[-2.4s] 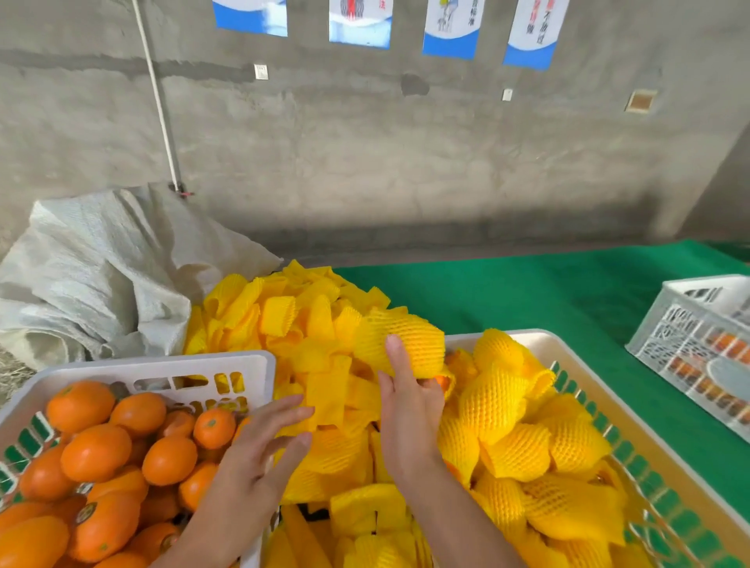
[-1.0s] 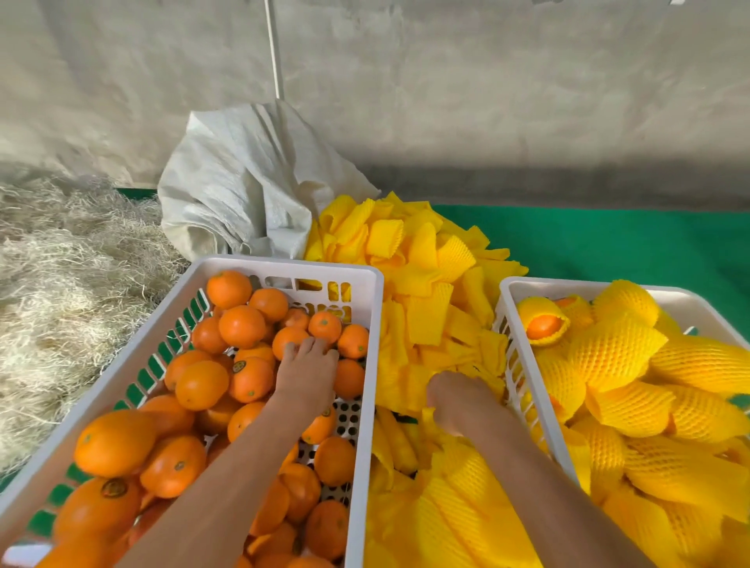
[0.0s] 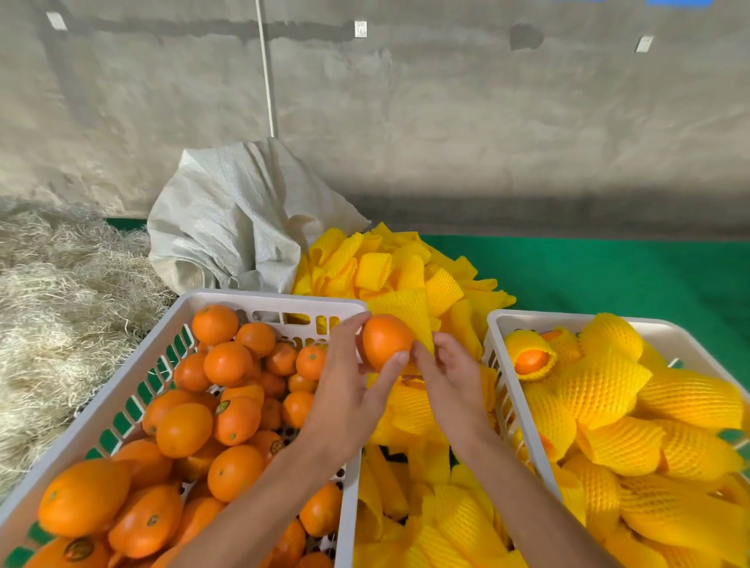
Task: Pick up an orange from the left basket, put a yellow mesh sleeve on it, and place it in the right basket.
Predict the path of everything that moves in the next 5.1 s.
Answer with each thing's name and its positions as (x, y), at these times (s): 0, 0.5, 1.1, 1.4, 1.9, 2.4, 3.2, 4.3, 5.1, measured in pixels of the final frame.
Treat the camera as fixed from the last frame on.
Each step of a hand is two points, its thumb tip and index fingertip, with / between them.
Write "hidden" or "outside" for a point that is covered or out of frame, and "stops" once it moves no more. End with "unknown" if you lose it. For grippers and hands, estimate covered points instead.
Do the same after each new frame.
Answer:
orange: (386, 341) (364, 352) (411, 378) (382, 358) (385, 364) (363, 363) (368, 346) (381, 351) (358, 338)
yellow mesh sleeve: (402, 316) (390, 336) (410, 350) (402, 388) (418, 373) (383, 349) (403, 325) (383, 328) (371, 327)
left hand: (401, 353)/(374, 311) (351, 320)/(373, 341) (439, 392)/(435, 389) (407, 359)/(406, 359) (419, 373)/(405, 373) (401, 366)/(374, 390) (379, 357)/(388, 341) (407, 357)/(389, 336) (365, 323)/(347, 303)
right hand: (413, 341)/(413, 337) (393, 358)/(393, 332) (408, 383)/(420, 385) (396, 361)/(391, 366) (424, 336)/(418, 345) (389, 360)/(393, 353) (390, 367)/(397, 373) (413, 346)/(411, 347) (374, 367)/(395, 343)

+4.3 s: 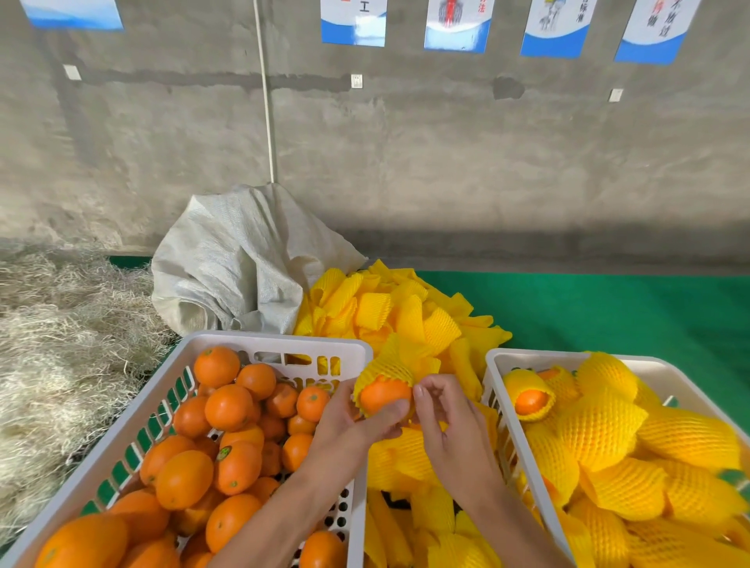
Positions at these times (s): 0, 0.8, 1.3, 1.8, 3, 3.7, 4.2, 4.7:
orange: (384, 395) (364, 382) (345, 381) (426, 388) (689, 465) (689, 465) hidden hidden
yellow mesh sleeve: (386, 370) (374, 369) (362, 366) (429, 380) (689, 465) (689, 465) hidden hidden
orange: hidden hidden hidden hidden (305, 520) (299, 522) (382, 376) (387, 391)
yellow mesh sleeve: hidden hidden hidden hidden hidden (418, 424) (427, 385) (411, 377)
left hand: (411, 402)/(392, 378) (371, 368)/(351, 346) (370, 379)/(339, 359) (419, 423)/(397, 365) (349, 450)/(353, 455) (319, 513)/(315, 483) (388, 388)/(368, 349) (402, 398)/(381, 365)
right hand: (417, 390)/(414, 390) (380, 412)/(399, 387) (387, 410)/(388, 396) (415, 376)/(412, 368) (414, 484)/(414, 439) (422, 409)/(438, 433) (414, 394)/(421, 394) (412, 407)/(417, 402)

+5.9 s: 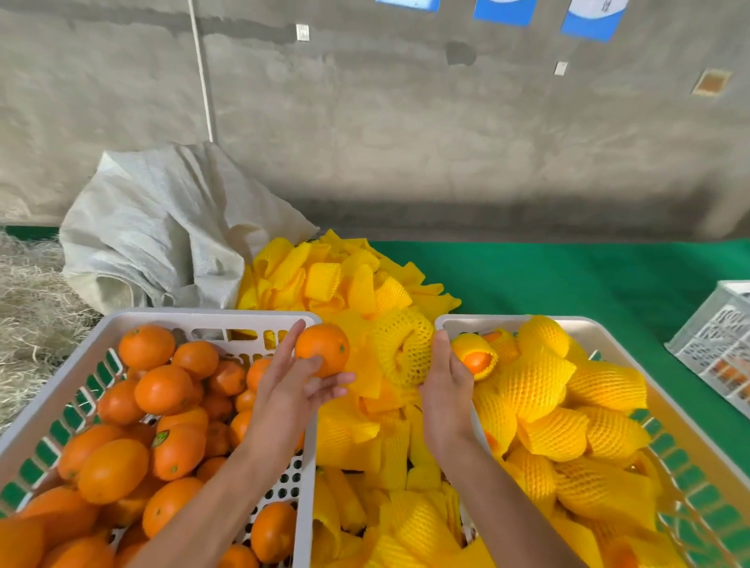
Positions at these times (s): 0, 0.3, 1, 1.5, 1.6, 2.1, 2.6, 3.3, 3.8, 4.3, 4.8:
orange: (322, 349) (367, 368) (362, 382) (323, 375) (317, 378) (334, 381) (352, 359) (338, 357) (458, 343) (579, 363) hidden
yellow mesh sleeve: (404, 345) (392, 348) (393, 368) (343, 363) (340, 359) (338, 351) (358, 347) (344, 347) (456, 340) (579, 363) hidden
left hand: (320, 356)/(306, 319) (383, 386)/(359, 342) (367, 381)/(371, 365) (349, 383)/(311, 326) (332, 386)/(331, 335) (357, 372)/(337, 344) (352, 367)/(341, 334) (357, 375)/(322, 331) (348, 382)/(332, 341) (303, 442)/(286, 389) (249, 442)/(262, 404)
right hand: (438, 331)/(416, 365) (406, 339)/(395, 380) (379, 358)/(370, 355) (352, 381)/(348, 360) (337, 389)/(335, 367) (370, 373)/(369, 348) (369, 368)/(367, 350) (387, 355)/(376, 353) (463, 333)/(432, 332) (455, 339)/(449, 340) (353, 439)/(360, 391)

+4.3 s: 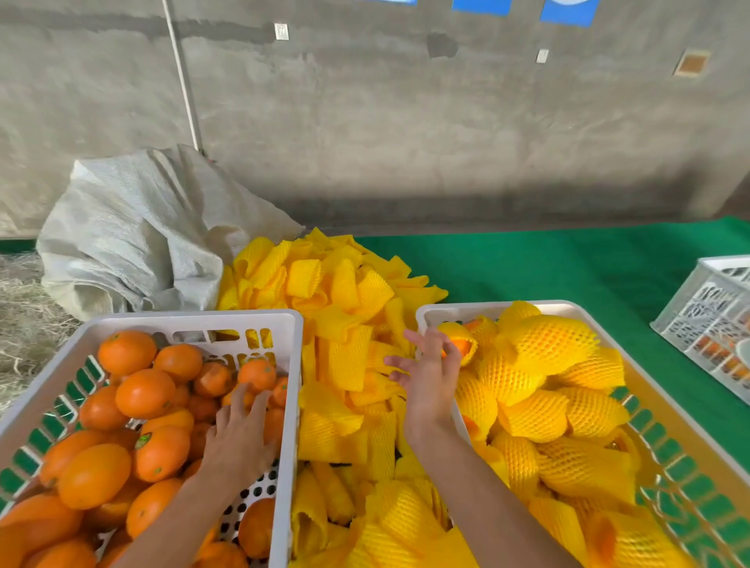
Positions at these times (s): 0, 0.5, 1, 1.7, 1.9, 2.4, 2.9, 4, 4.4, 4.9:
orange: (229, 421) (232, 417) (273, 351) (289, 361) (274, 360) (265, 370) (257, 354) (317, 348) (328, 366) (290, 374)
yellow mesh sleeve: hidden hidden (341, 367) (329, 371) (323, 351) (326, 367) (322, 347) (358, 362) (345, 387) (310, 357)
left hand: (288, 438)/(270, 387) (235, 441)/(246, 403) (303, 367)/(275, 319) (324, 356)/(295, 325) (315, 350)/(288, 332) (285, 338)/(301, 348) (295, 352)/(305, 344) (322, 351)/(333, 338) (339, 369)/(337, 346) (310, 383)/(284, 391)
right hand: (430, 328)/(426, 330) (337, 432)/(343, 385) (344, 356)/(369, 381) (328, 360)/(331, 350) (345, 351)/(333, 351) (354, 350)/(341, 358) (354, 336)/(350, 323) (372, 330)/(358, 347) (371, 333)/(355, 355) (327, 367)/(327, 371)

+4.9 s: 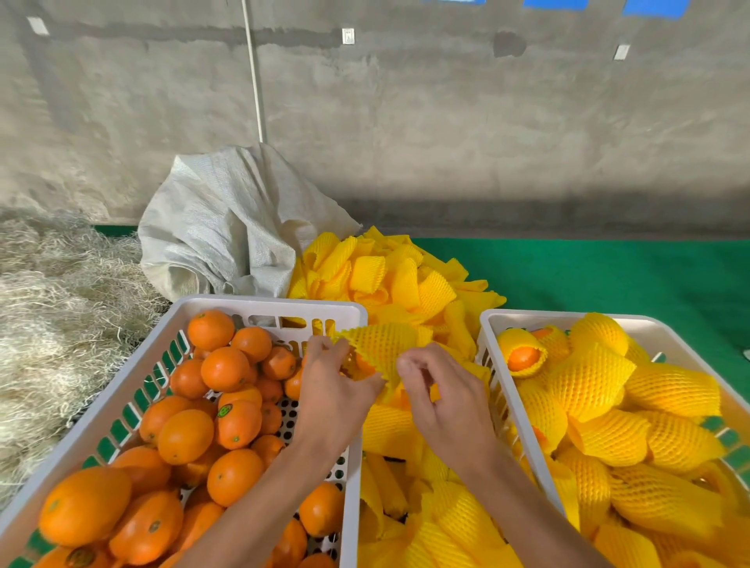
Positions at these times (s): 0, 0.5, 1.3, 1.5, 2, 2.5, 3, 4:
orange: (364, 364) (461, 337) (659, 398) stops
yellow mesh sleeve: (386, 349) (468, 336) (659, 398) stops
orange: (321, 509) (321, 509) (321, 509) (321, 509) (320, 513) (328, 409) (351, 339) (327, 335)
yellow mesh sleeve: hidden hidden hidden hidden hidden (393, 375) (385, 337) (391, 343)
left hand: (378, 376)/(354, 380) (425, 390)/(416, 329) (397, 382)/(379, 343) (359, 357)/(361, 345) (338, 493)/(325, 458) (342, 412)/(324, 392) (367, 325)/(358, 318) (356, 350)/(320, 319)
right hand: (403, 360)/(398, 364) (473, 318)/(450, 317) (425, 377)/(440, 360) (406, 411)/(404, 378) (387, 442)/(401, 433) (390, 359)/(401, 353) (382, 358)/(400, 356) (409, 341)/(396, 333)

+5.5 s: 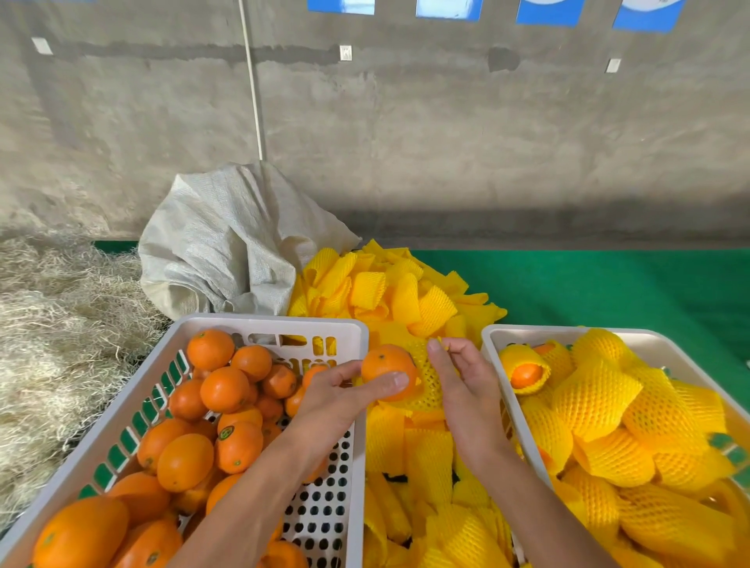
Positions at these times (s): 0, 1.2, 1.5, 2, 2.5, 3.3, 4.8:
orange: (389, 372) (468, 348) (592, 362) outside hidden hidden hidden
yellow mesh sleeve: (418, 372) (475, 348) (592, 358) outside hidden hidden hidden
orange: (315, 461) (315, 461) (315, 461) hidden hidden (307, 412) (350, 369)
yellow mesh sleeve: hidden hidden hidden hidden hidden (400, 417) (414, 362)
left hand: (405, 377)/(397, 367) (409, 392)/(409, 356) (412, 403)/(411, 380) (368, 380)/(357, 359) (339, 477)/(338, 450) (321, 415)/(293, 395) (361, 355)/(347, 328)
right hand: (434, 341)/(428, 349) (485, 330)/(457, 327) (613, 366)/(533, 341) (455, 369)/(463, 362) (429, 528)/(427, 482) (423, 380)/(421, 384) (406, 376)/(419, 367)

